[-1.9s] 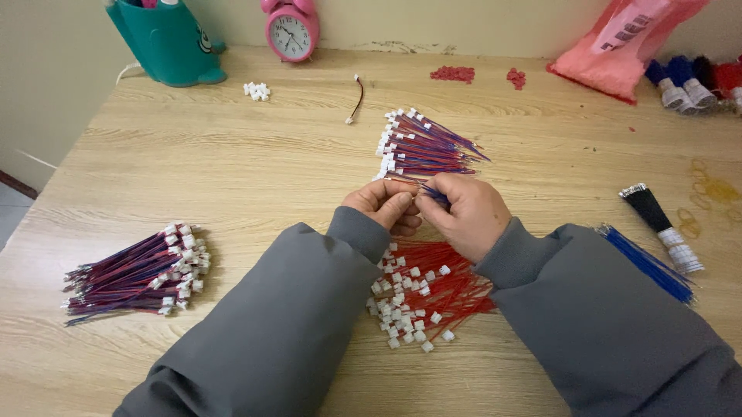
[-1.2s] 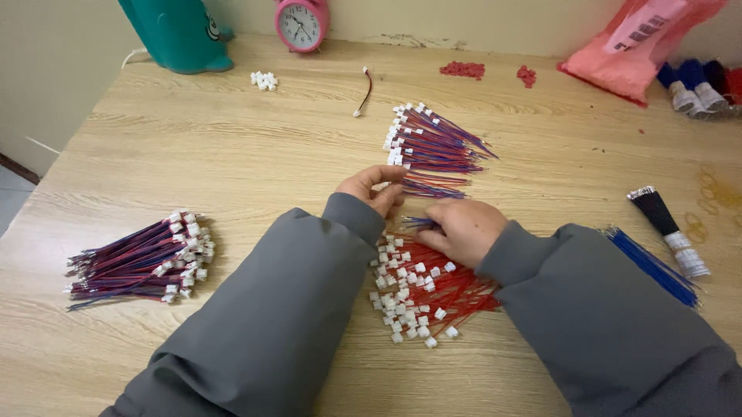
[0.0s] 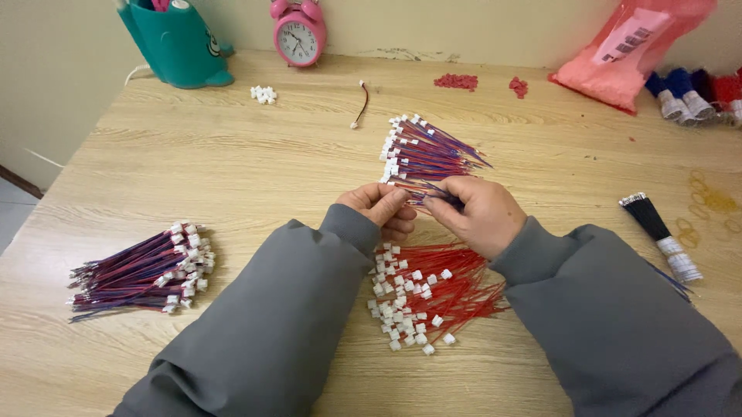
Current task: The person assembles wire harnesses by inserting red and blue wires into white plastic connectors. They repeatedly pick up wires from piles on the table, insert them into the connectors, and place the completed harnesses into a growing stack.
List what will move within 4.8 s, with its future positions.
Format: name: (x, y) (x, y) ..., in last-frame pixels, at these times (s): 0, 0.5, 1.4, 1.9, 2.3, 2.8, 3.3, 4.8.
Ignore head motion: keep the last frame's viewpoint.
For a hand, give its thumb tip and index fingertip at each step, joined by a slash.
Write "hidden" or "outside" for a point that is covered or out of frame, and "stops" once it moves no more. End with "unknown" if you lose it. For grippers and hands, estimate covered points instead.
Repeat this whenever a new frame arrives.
small bunch of blue wires: (446, 197) (438, 199) (438, 201) (434, 202) (419, 225) (433, 212) (442, 195) (444, 197)
right hand: (433, 205)/(434, 203) (426, 207)/(431, 202) (424, 207)/(430, 204) (421, 207)/(425, 203) (415, 231)/(419, 226) (428, 225)/(437, 215) (431, 202)/(429, 200) (432, 202)/(433, 200)

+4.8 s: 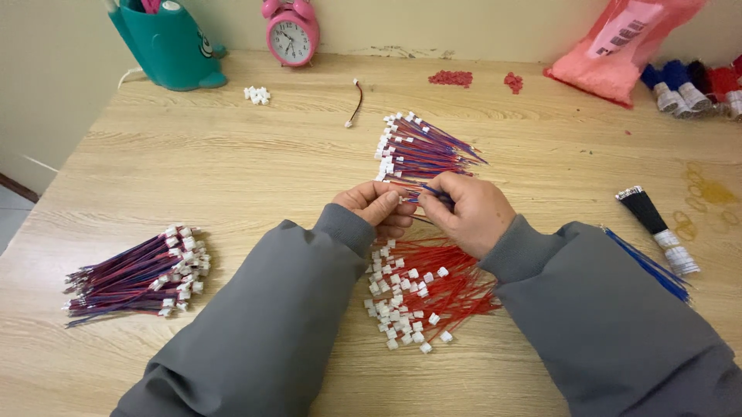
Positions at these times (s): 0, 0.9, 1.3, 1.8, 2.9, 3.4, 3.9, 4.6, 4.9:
small bunch of blue wires: (438, 195) (436, 195) (432, 197) (431, 199) (422, 221) (440, 198) (445, 199) (437, 213) (438, 213)
left hand: (396, 195)/(404, 193) (397, 193)/(403, 191) (397, 193)/(401, 191) (404, 197)/(406, 195) (385, 193)/(396, 182) (428, 273)/(430, 246) (400, 216)/(408, 206) (402, 215)/(401, 203) (405, 224)/(406, 209)
right hand: (426, 200)/(428, 197) (419, 200)/(422, 200) (416, 202)/(419, 201) (415, 202)/(421, 204) (421, 239)/(428, 232) (431, 204)/(435, 205) (427, 216)/(429, 205) (426, 224)/(434, 223) (424, 224)/(429, 222)

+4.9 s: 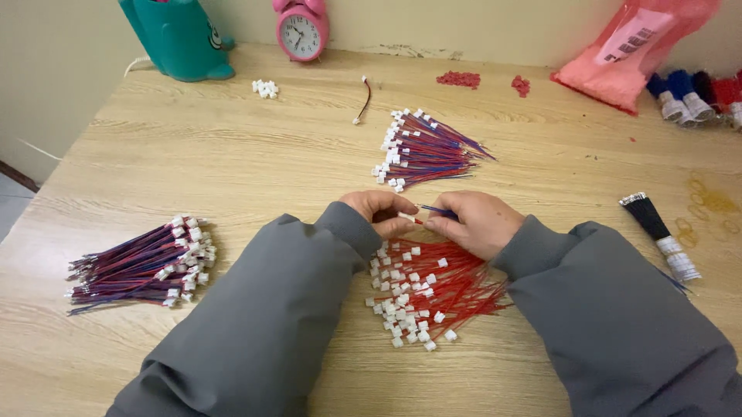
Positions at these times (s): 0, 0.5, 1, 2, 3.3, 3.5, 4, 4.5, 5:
small bunch of blue wires: (444, 212) (446, 196) (437, 203) (444, 192) (447, 190) (446, 189) (446, 195) (442, 200) (441, 200)
white connector with red wire: (413, 219) (417, 211) (416, 205) stops
left hand: (411, 222)/(413, 207) (411, 210)/(411, 198) (413, 204)/(412, 197) (403, 199)/(412, 194) (406, 202)/(410, 197) stops
right hand: (430, 222)/(435, 220) (433, 199)/(431, 203) (424, 206)/(420, 205) (436, 198)/(432, 195) (436, 194)/(435, 190) (436, 190)/(432, 188) (432, 198)/(430, 194) (429, 204)/(429, 202) (430, 204)/(430, 200)

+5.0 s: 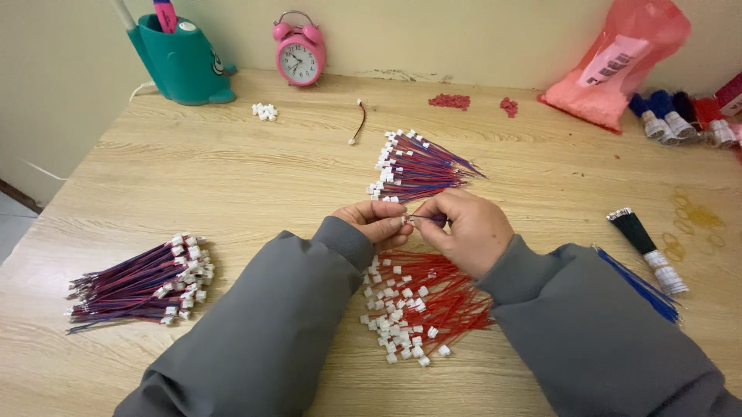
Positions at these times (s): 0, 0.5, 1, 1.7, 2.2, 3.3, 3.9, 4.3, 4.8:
small bunch of blue wires: (432, 218) (430, 220) (406, 225) (415, 203) (413, 206) (420, 212) (423, 212) (418, 211) hidden
white connector with red wire: (408, 221) (408, 220) (394, 201) hidden hidden hidden hidden hidden hidden
white connector with red wire: hidden hidden (387, 241) (400, 213) (404, 214) (399, 213) (401, 213) (401, 212) (407, 214)
left hand: (400, 222)/(402, 212) (404, 224)/(406, 213) (388, 208)/(385, 188) (392, 211)/(394, 206) (392, 212)/(395, 206) (389, 209)/(395, 205) (391, 210)/(396, 206) (395, 210)/(397, 205) (392, 209)/(393, 188)
right hand: (422, 222)/(421, 218) (417, 222)/(416, 220) (399, 227)/(395, 223) (409, 218)/(418, 208) (413, 204)/(406, 207) (416, 213)/(415, 216) (413, 212)/(417, 214) (407, 212)/(410, 215) (600, 235)/(613, 226)

